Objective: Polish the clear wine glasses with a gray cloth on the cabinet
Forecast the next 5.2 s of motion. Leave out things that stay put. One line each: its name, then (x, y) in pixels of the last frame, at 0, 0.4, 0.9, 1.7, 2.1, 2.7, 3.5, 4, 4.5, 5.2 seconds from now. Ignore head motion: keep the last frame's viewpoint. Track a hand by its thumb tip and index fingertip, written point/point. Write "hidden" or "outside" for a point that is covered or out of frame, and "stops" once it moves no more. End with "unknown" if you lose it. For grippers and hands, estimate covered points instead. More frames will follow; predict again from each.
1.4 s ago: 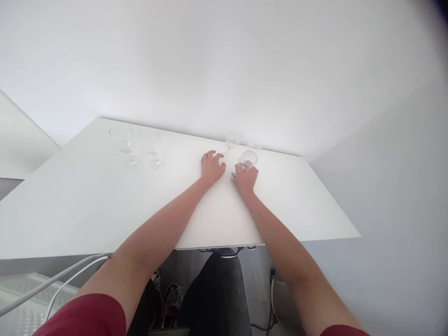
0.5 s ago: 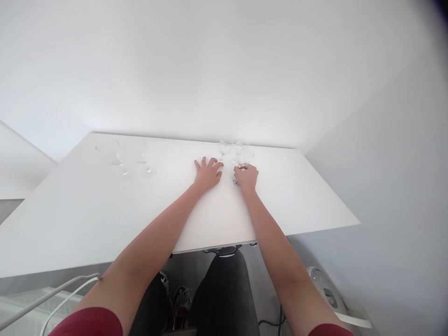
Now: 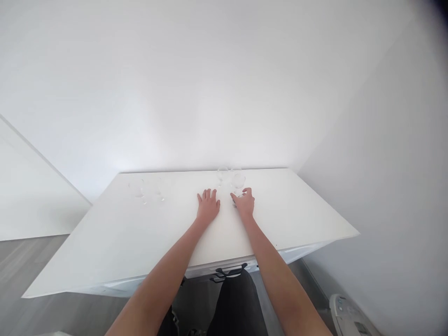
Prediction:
gray cloth: (235, 203) (233, 213) (232, 215) (234, 213) (223, 265) outside outside outside outside outside
clear wine glass: (158, 190) (158, 190) (158, 190) (184, 200) (190, 248) (167, 280) (179, 316) (176, 314) (176, 312) (175, 322)
left hand: (217, 200)/(216, 191) (213, 220)/(212, 210) (157, 208)/(159, 202) (179, 206)/(182, 201) (198, 250)/(198, 242) (174, 315)/(182, 281) outside outside/(177, 304) outside/(178, 309) outside/(181, 327)
right hand: (233, 194)/(241, 192) (233, 215)/(237, 212) (235, 220)/(236, 216) (241, 221)/(234, 211) (234, 250)/(225, 245) outside/(207, 294) outside/(211, 318) outside outside outside

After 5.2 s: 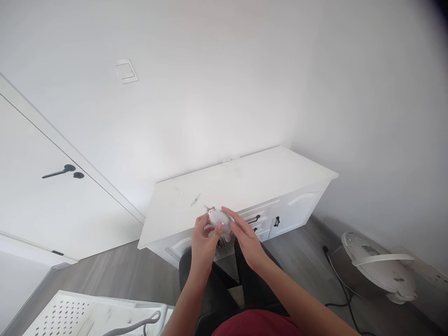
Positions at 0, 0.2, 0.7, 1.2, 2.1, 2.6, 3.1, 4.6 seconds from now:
gray cloth: (221, 223) (225, 225) (229, 226) (229, 232) (215, 250) (227, 228) (224, 240) (227, 280)
clear wine glass: (214, 216) (216, 214) (219, 225) (228, 237) (219, 258) (217, 235) (225, 249) (211, 256)
left hand: (219, 221)/(216, 210) (217, 223)/(211, 206) (220, 232)/(217, 215) (230, 248)/(236, 259) (229, 270)/(222, 281) (222, 246)/(225, 251) (231, 260)/(226, 277) (216, 257)/(220, 244)
right hand: (232, 218)/(224, 208) (238, 213)/(225, 205) (238, 215)/(232, 206) (237, 223)/(229, 212) (226, 258)/(215, 254) (224, 243)/(214, 237) (229, 224)/(224, 232) (221, 282)/(212, 273)

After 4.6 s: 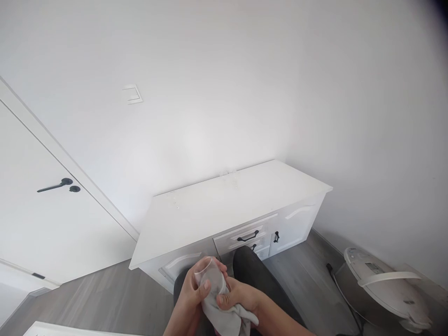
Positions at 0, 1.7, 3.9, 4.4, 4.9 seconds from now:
gray cloth: (224, 303) (231, 299) (239, 203) (241, 207) (245, 212)
clear wine glass: (206, 275) (203, 272) (230, 184) (231, 184) (228, 186)
right hand: (217, 305)/(208, 296) (223, 252)/(225, 270) (226, 191)/(226, 194) (229, 194)/(231, 189) (229, 198)/(229, 201)

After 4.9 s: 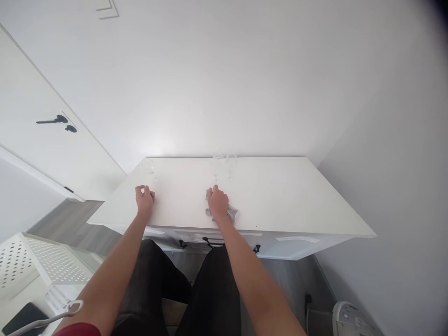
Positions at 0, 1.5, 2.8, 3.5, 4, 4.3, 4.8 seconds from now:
gray cloth: (225, 212) (225, 219) (85, 280) (117, 269) (121, 269) (135, 254) (111, 275)
clear wine glass: (152, 174) (154, 186) (84, 257) (120, 239) (122, 242) (132, 245) (114, 276)
left hand: (150, 185)/(147, 188) (142, 183)/(152, 181) (66, 281)/(88, 253) (97, 259)/(118, 230) (99, 258)/(111, 238) (94, 245)/(119, 268) (101, 306)/(86, 322)
right hand: (212, 189)/(213, 193) (211, 197)/(212, 200) (61, 329)/(123, 239) (99, 278)/(153, 224) (107, 266)/(152, 221) (123, 258)/(150, 222) (90, 323)/(126, 238)

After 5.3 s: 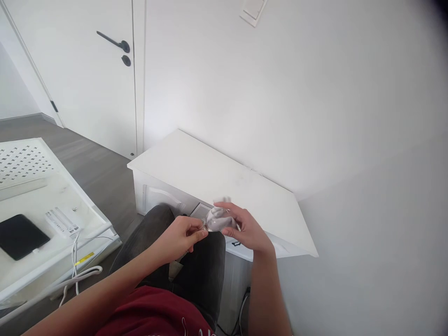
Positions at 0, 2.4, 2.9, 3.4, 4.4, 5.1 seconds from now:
gray cloth: (221, 218) (194, 235) (206, 243) (191, 250) (220, 254) (193, 268)
clear wine glass: (216, 219) (210, 213) (222, 219) (196, 229) (198, 238) (190, 240)
right hand: (226, 227)/(219, 204) (211, 210)/(204, 208) (216, 220)/(213, 214) (184, 238)/(183, 240) (222, 243)/(211, 244) (201, 232)/(195, 246)

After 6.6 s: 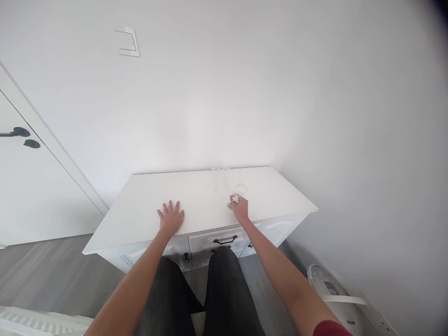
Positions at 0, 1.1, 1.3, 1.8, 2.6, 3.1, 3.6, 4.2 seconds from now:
gray cloth: (233, 201) (230, 198) (230, 198) (226, 207) stops
left hand: (181, 212)/(177, 203) (181, 210)/(177, 202) (182, 211)/(177, 203) (183, 211)/(178, 203) (181, 208)/(178, 202) (198, 195)/(195, 188) (216, 189)/(214, 180) (213, 190)/(214, 187)

